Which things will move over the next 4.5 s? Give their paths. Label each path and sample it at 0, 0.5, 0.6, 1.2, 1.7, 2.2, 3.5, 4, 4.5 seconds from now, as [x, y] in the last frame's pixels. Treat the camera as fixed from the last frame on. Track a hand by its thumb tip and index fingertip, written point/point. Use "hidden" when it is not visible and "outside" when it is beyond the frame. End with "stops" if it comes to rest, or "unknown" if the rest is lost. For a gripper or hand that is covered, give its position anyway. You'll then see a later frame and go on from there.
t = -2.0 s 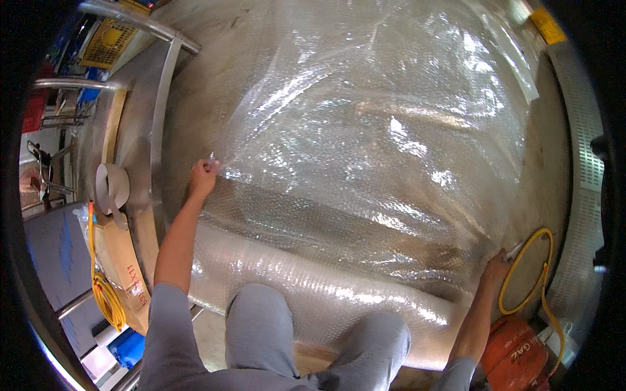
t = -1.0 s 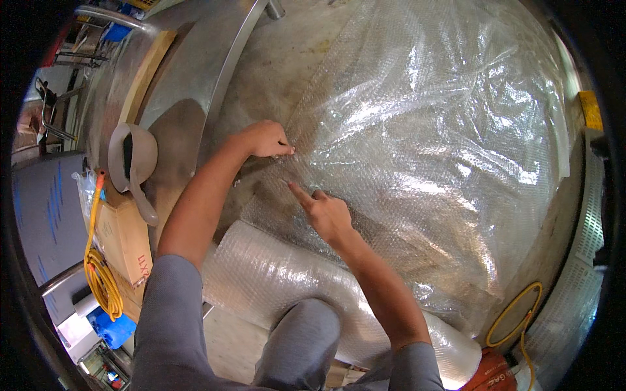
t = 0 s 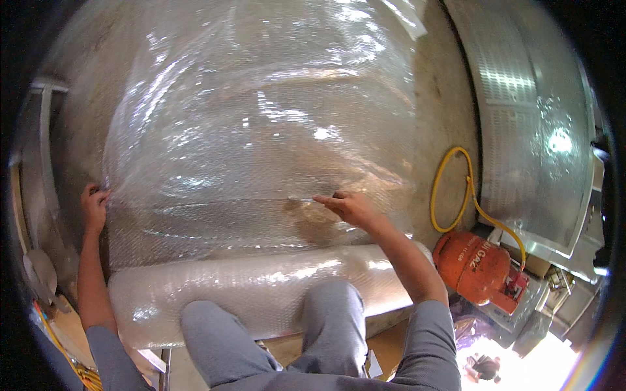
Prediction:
bubble wrap sheet: [259, 112] [277, 96] [266, 97] [295, 83] [298, 39] [218, 81] outside outside outside
bubble wrap roll: [269, 293] [269, 293] [269, 293] [269, 293] [269, 293] [260, 258] [519, 366] [519, 357] [509, 350]
utility knife: [311, 200] [436, 204] [439, 195] [373, 159] [415, 219] [432, 256] hidden hidden outside
left hand: [104, 196]/[104, 193] [119, 199]/[104, 189] [112, 197]/[98, 190] [109, 121]/[103, 120] unknown
right hand: [330, 208]/[314, 197] [434, 209]/[435, 196] [432, 201]/[437, 190] [361, 166]/[373, 154] [405, 213]/[395, 217] [411, 252]/[419, 255] outside outside/[530, 381] [517, 389]/[522, 378]

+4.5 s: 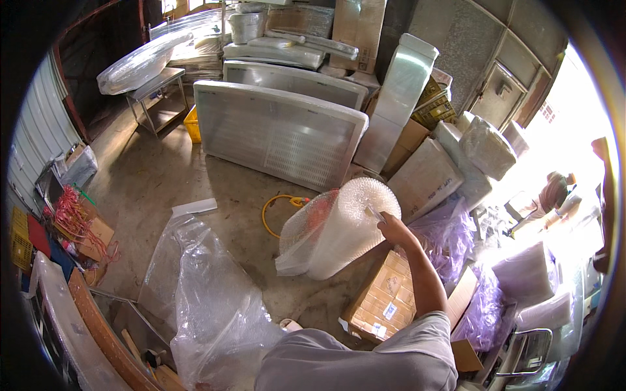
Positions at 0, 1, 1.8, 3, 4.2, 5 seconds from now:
bubble wrap sheet: [217, 318] [202, 320] [205, 323] [224, 354] outside outside
utility knife: [376, 214] [357, 210] [357, 210] hidden hidden hidden
left hand: [184, 373]/[177, 375] [245, 326]/[248, 329] [228, 342]/[225, 336] outside unknown
right hand: [378, 225]/[377, 215] [256, 277]/[252, 275] [251, 342]/[236, 337] [203, 312]/[191, 308] [206, 343]/[205, 348] outside

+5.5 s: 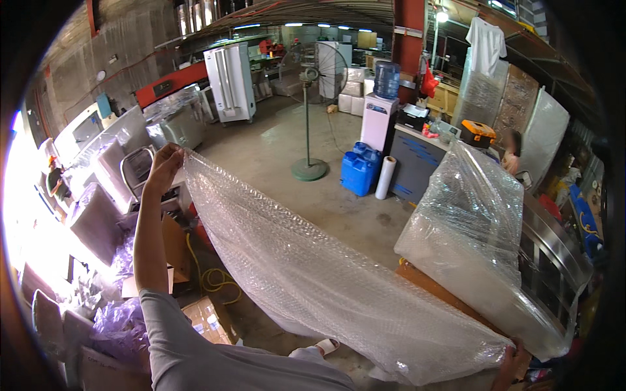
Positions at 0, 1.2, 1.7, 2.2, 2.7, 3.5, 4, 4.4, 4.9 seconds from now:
bubble wrap sheet: [318, 279] [363, 282] [368, 286] [359, 277] [351, 272] [363, 286] [368, 305] [360, 309] [371, 328]
right hand: [509, 349]/[515, 341] [479, 372]/[483, 364] [459, 371]/[461, 361] [440, 373]/[441, 368] [459, 363]/[455, 366] [493, 366]/[489, 368] [504, 375]/[505, 374] [512, 378]/[509, 379] [512, 359]/[512, 358]

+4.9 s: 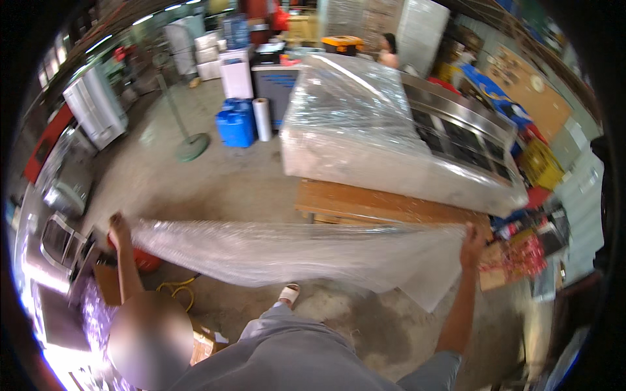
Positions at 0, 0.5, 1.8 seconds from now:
bubble wrap sheet: [298, 252] [379, 259] [170, 198]
left hand: [132, 208]/[131, 209] [330, 268]/[324, 246] [61, 128]/[60, 110]
right hand: [477, 229]/[478, 228] [421, 228]/[431, 221] [306, 240]/[310, 224]

